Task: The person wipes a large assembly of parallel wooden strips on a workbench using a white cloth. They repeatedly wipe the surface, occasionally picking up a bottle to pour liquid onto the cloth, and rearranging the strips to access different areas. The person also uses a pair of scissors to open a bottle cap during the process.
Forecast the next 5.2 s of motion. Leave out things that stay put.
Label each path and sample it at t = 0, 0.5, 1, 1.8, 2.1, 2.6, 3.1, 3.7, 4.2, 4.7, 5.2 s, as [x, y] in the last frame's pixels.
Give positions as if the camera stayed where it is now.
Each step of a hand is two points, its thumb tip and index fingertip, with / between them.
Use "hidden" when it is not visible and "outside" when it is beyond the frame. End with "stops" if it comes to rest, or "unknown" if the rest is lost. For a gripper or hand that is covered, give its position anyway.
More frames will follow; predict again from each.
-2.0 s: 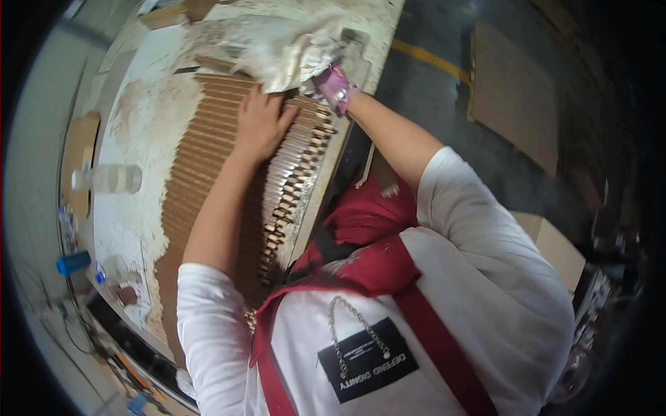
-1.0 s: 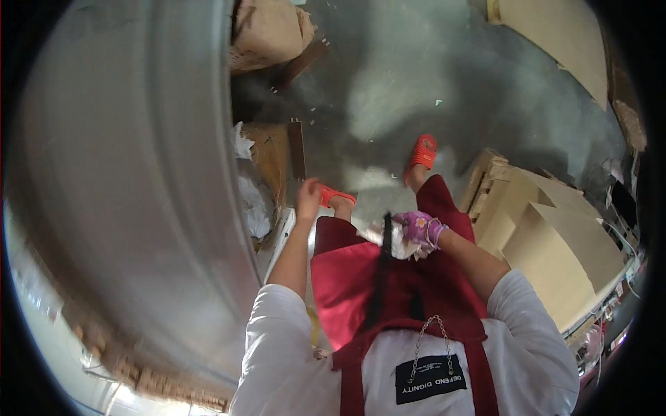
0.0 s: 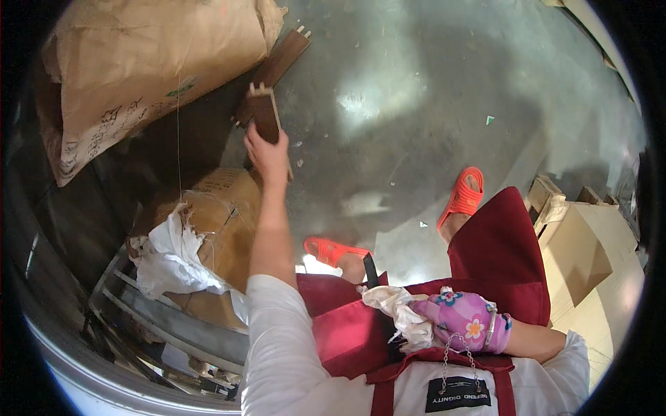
white cloth: [402, 315] [401, 307] [426, 346] hidden hidden hidden hidden hidden hidden hidden hidden
brown wooden strip with dowels: [268, 127] [267, 107] [368, 278] hidden hidden hidden hidden hidden hidden hidden hidden
brown wooden strip with dowels: [275, 69] [275, 86] [374, 231] hidden hidden hidden hidden hidden hidden hidden hidden
left hand: [280, 131]/[254, 122] [279, 113]/[256, 105] [400, 304]/[392, 226] unknown
right hand: [432, 324]/[411, 302] [429, 322]/[413, 301] [409, 337]/[412, 323] unknown

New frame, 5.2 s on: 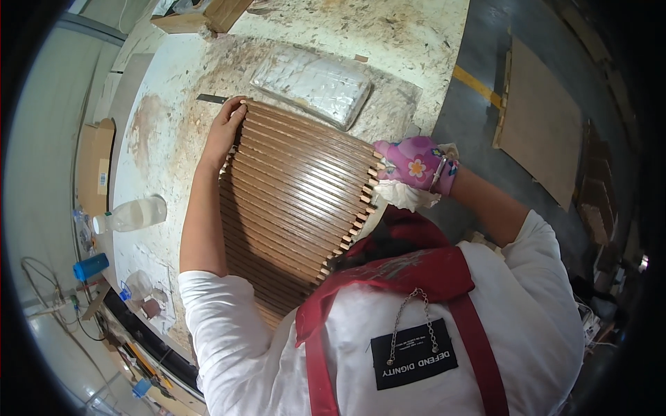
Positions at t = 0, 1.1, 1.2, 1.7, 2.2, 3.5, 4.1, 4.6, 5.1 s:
white cloth: [406, 192] [450, 183] [458, 167] [292, 319] outside [295, 360] [220, 228] [103, 221] [158, 225]
brown wooden strip with dowels: [313, 122] [322, 137] [322, 137] [322, 137] hidden hidden hidden hidden hidden
plastic-wrapped rectangular block: [311, 85] [315, 98] [313, 99] [310, 91] stops
left hand: [243, 105]/[245, 99] [312, 72]/[301, 59] [308, 96]/[291, 75] [240, 334]/[244, 317] outside [244, 394]/[238, 361] [157, 306]/[147, 295] [150, 200]/[142, 192] [155, 219]/[130, 214]
right hand: [378, 178]/[380, 149] [440, 160]/[429, 147] [467, 132]/[457, 124] [313, 290]/[284, 268] [314, 343]/[287, 327] [270, 357]/[252, 352] [199, 215]/[192, 209] [116, 246]/[95, 238] [121, 198]/[112, 173]

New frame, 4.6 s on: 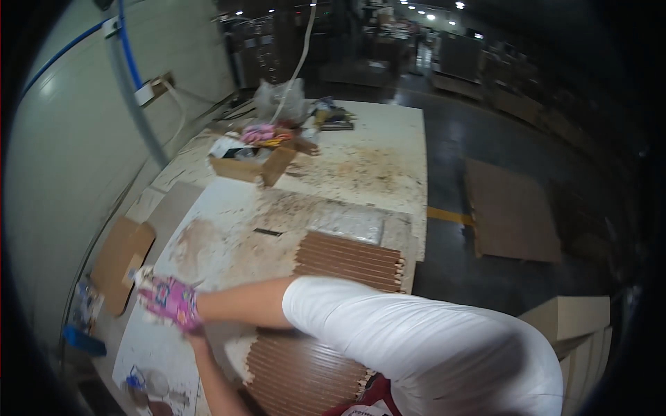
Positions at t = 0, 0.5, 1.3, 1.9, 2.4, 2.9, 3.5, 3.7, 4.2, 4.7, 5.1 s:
white cloth: [154, 294] [228, 306] [316, 344] [323, 351] [314, 352] [324, 343] [318, 354] [316, 355] [312, 345] [320, 342] [320, 339]
clear plastic bottle with white cap: [179, 315] [195, 303] [281, 368] [281, 372] [274, 376] [265, 390] [273, 375] [273, 372] [281, 376] [271, 387] [260, 380]
left hand: [188, 312]/[179, 303] [205, 318]/[179, 305] [260, 387]/[250, 362] [259, 394]/[247, 367] [248, 393]/[243, 371] [243, 396]/[243, 375] [248, 396]/[240, 370] [246, 392]/[241, 367] [252, 399]/[250, 375] [251, 395]/[252, 373] [237, 388]/[241, 369]
right hand: [159, 322]/[139, 304] [204, 270]/[195, 251] [291, 315]/[285, 323] [297, 322]/[288, 333] [291, 321]/[281, 331] [306, 307]/[292, 324] [290, 326]/[277, 333] [292, 331]/[279, 336] [306, 320]/[288, 330] [308, 313]/[292, 326] [308, 306]/[292, 319]

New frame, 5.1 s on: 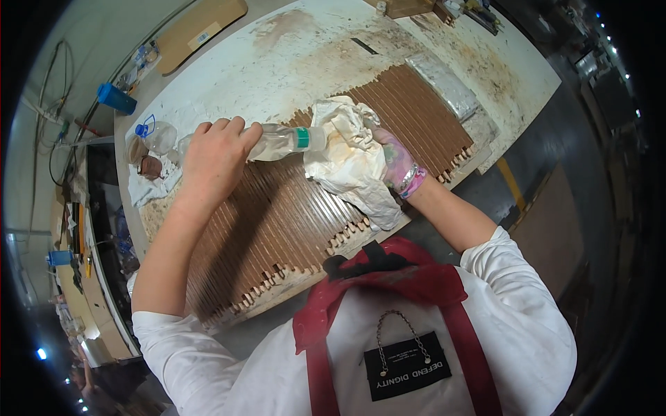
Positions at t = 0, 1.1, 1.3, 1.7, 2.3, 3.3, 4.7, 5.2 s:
white cloth: [349, 158] [322, 156] [319, 156] [323, 158] [321, 162] [310, 148] [278, 191] [266, 154]
clear plastic bottle with white cap: [262, 142] [245, 147] [243, 144] [250, 165] [246, 153] [253, 110] [247, 93] [247, 93]
left hand: [233, 152]/[252, 131] [232, 167]/[229, 136] [235, 168]/[230, 139] [247, 188]/[243, 147] [225, 170]/[229, 143] [222, 123]/[242, 88] [351, 248]/[340, 213] [352, 238]/[343, 206]
right hand: [363, 120]/[339, 119] [329, 116]/[310, 113] [326, 117]/[305, 114] [331, 114]/[311, 112] [332, 117]/[312, 117] [326, 103]/[312, 99] [306, 204]/[280, 193] [267, 170]/[253, 167]

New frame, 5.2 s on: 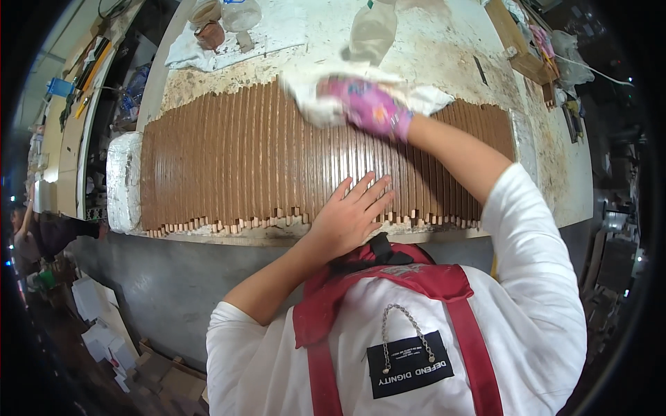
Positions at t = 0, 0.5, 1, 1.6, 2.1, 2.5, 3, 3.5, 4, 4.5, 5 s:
white cloth: [343, 96] [338, 74] [370, 138] [385, 139] stops
scissors with yellow and red handles: hidden hidden [546, 57] [546, 57] [522, 49] [546, 70] [520, 135] [491, 145] [481, 110] outside outside
left hand: [379, 225]/[392, 192] [378, 226]/[390, 194] [374, 230]/[381, 196] [343, 224]/[350, 193] [352, 238]/[359, 201] [400, 200]/[404, 178] [527, 146]/[542, 131] [504, 140]/[502, 127] [501, 97]/[516, 84] [393, 14]/outside [394, 14]/[378, 0]
right hand: [338, 111]/[325, 99] [313, 90]/[298, 78] [366, 179]/[351, 124] [556, 80]/[554, 75] [530, 49]/[533, 43] [544, 72]/[543, 62] [528, 169]/[508, 144] [480, 171]/[462, 159] [450, 104]/[443, 86] outside outside

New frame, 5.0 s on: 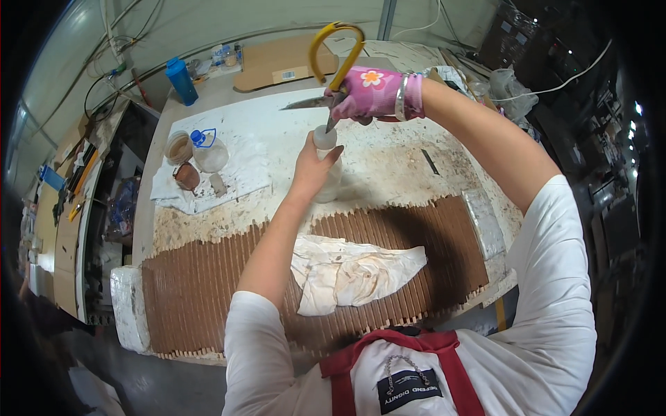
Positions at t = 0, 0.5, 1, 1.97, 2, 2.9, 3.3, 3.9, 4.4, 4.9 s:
scissors with yellow and red handles: [335, 92] [312, 103] [325, 98] [405, 79] [405, 82] [467, 205] [429, 230] [483, 203] [507, 130] [484, 103]
left hand: [342, 148]/[326, 134] [342, 147]/[329, 135] [342, 145]/[328, 135] [347, 162]/[332, 148] [350, 165]/[335, 150] [307, 144]/[301, 134] [421, 231]/[423, 245] [473, 201]/[467, 199] [354, 271]/[349, 264] [306, 326]/[285, 317]
right hand: [335, 120]/[334, 108] [326, 124]/[328, 115] [335, 122]/[339, 123] [379, 96]/[385, 109] [381, 101]/[389, 115] [466, 188]/[462, 156] [443, 223]/[449, 180] [499, 225]/[484, 203] [503, 128]/[500, 120] [488, 114]/[491, 99]

